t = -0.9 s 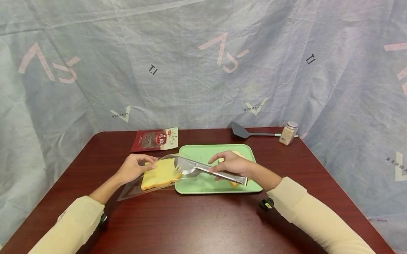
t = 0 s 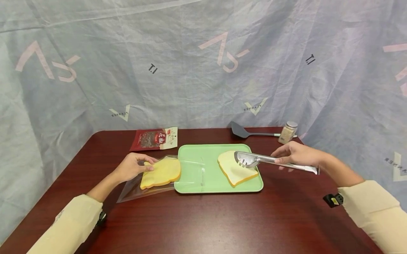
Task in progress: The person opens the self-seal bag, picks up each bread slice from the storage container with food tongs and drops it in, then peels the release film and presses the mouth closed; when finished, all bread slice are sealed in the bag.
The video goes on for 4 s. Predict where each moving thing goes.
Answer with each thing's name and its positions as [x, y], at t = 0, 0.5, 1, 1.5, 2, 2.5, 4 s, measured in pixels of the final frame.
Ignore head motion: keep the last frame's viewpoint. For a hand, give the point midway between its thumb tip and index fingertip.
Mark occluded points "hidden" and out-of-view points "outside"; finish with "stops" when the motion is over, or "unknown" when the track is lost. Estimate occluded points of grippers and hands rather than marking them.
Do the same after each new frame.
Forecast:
metal food tongs: [275, 162] [277, 154] [275, 154] [273, 151] [278, 156] [275, 162] [279, 166]
yellowish bread slice: [161, 173] [161, 173] [161, 173] [160, 174] [157, 176] [156, 178] [155, 180]
left hand: [157, 167] [157, 164] [160, 163] [158, 162] [154, 159] [150, 160] [169, 167]
right hand: [275, 160] [277, 151] [274, 151] [272, 151] [276, 155] [279, 163] [282, 167]

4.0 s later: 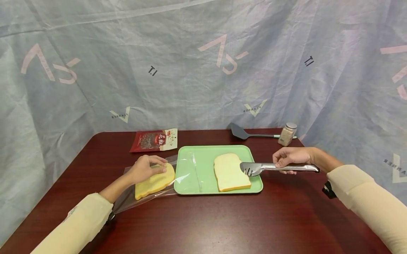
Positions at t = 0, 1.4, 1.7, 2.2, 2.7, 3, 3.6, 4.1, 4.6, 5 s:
metal food tongs: [279, 167] [243, 170] [235, 176] [231, 177] [230, 182] [235, 184] [231, 184] [227, 185] [224, 189] [225, 191]
pale bread slice: [231, 172] [197, 153] [192, 156] [191, 153] [191, 157] stops
left hand: [169, 168] [163, 163] [162, 162] [166, 163] [170, 160] [169, 158] [168, 160] [167, 160] [172, 159] [172, 154]
right hand: [281, 168] [243, 170] [234, 175] [231, 177] [230, 182] [233, 184] [230, 184] [226, 184] [223, 188] [224, 188]

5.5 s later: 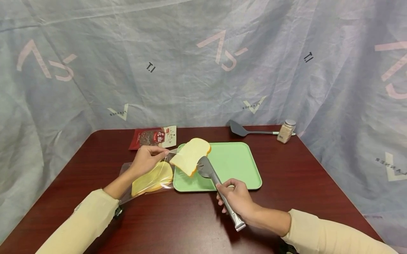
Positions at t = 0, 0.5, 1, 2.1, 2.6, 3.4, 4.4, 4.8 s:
metal food tongs: [220, 190] [215, 194] [213, 197] [242, 190] [243, 171] [231, 163] [230, 167] [227, 173]
yellowish bread slice: [152, 179] [151, 180] [147, 180] stops
pale bread slice: [190, 157] [187, 161] [181, 166] [182, 171] [182, 171] [182, 171] [175, 173] [178, 174]
right hand: [220, 188] [215, 192] [213, 197] [244, 190] [244, 170] [232, 163] [232, 166] [229, 173]

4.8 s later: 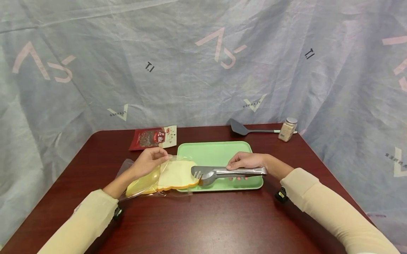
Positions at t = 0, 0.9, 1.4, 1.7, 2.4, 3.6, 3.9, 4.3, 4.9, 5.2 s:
metal food tongs: [228, 173] [224, 172] [218, 175] [221, 175] [212, 178] [207, 184] [206, 186] [199, 189] [195, 190] [195, 191]
yellowish bread slice: [146, 181] [145, 181] [141, 182] [141, 183] [138, 185] [140, 189] stops
pale bread slice: [178, 174] [174, 172] [169, 169] [169, 172] [164, 170] [159, 175] [158, 176] [154, 177] stops
left hand: [170, 159] [169, 158] [160, 155] [158, 155] [160, 158] [171, 160] stops
right hand: [229, 172] [224, 171] [219, 174] [221, 175] [213, 177] [208, 183] [206, 185] [199, 188] [195, 190] [195, 191]

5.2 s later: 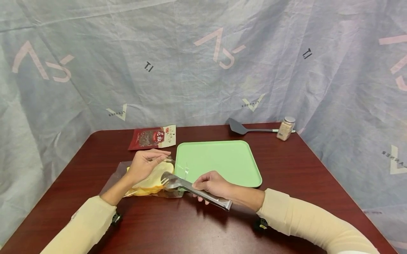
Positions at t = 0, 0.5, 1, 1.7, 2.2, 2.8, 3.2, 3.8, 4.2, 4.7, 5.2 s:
metal food tongs: [195, 189] [195, 188] [195, 186] [195, 184] [193, 183] [188, 181] [195, 182] [218, 178] [243, 174] [267, 161] [275, 153]
clear self-seal bag: [147, 178] [148, 178] [148, 179] [150, 177] [150, 176] [145, 176] [147, 177] [146, 176] [141, 176] [137, 175] [136, 175]
yellowish bread slice: [141, 190] [143, 190] [142, 193] [144, 192] [144, 191] [139, 191] [141, 192] [142, 192] [135, 192] [131, 191] [131, 190]
pale bread slice: [152, 176] [151, 176] [150, 177] [150, 177] [150, 175] [145, 175] [146, 178] [145, 178] [138, 178] [133, 176] [133, 177]
left hand: [169, 157] [173, 159] [173, 158] [177, 160] [173, 154] [169, 153] [167, 152] [159, 149] [147, 149] [143, 146] [148, 152]
right hand: [194, 190] [193, 188] [194, 185] [194, 183] [193, 182] [187, 180] [196, 182] [220, 175] [245, 172] [269, 158] [279, 150]

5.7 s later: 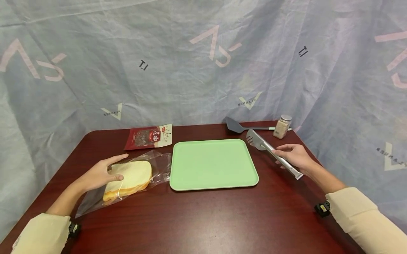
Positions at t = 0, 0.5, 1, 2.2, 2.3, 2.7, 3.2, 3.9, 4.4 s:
left hand: [129, 167] [127, 173] [126, 171] [148, 167] [147, 166] [145, 163] [146, 169] stops
right hand: [276, 150] [275, 153] [273, 153] [249, 142] [227, 142] [173, 154] [170, 158] stops

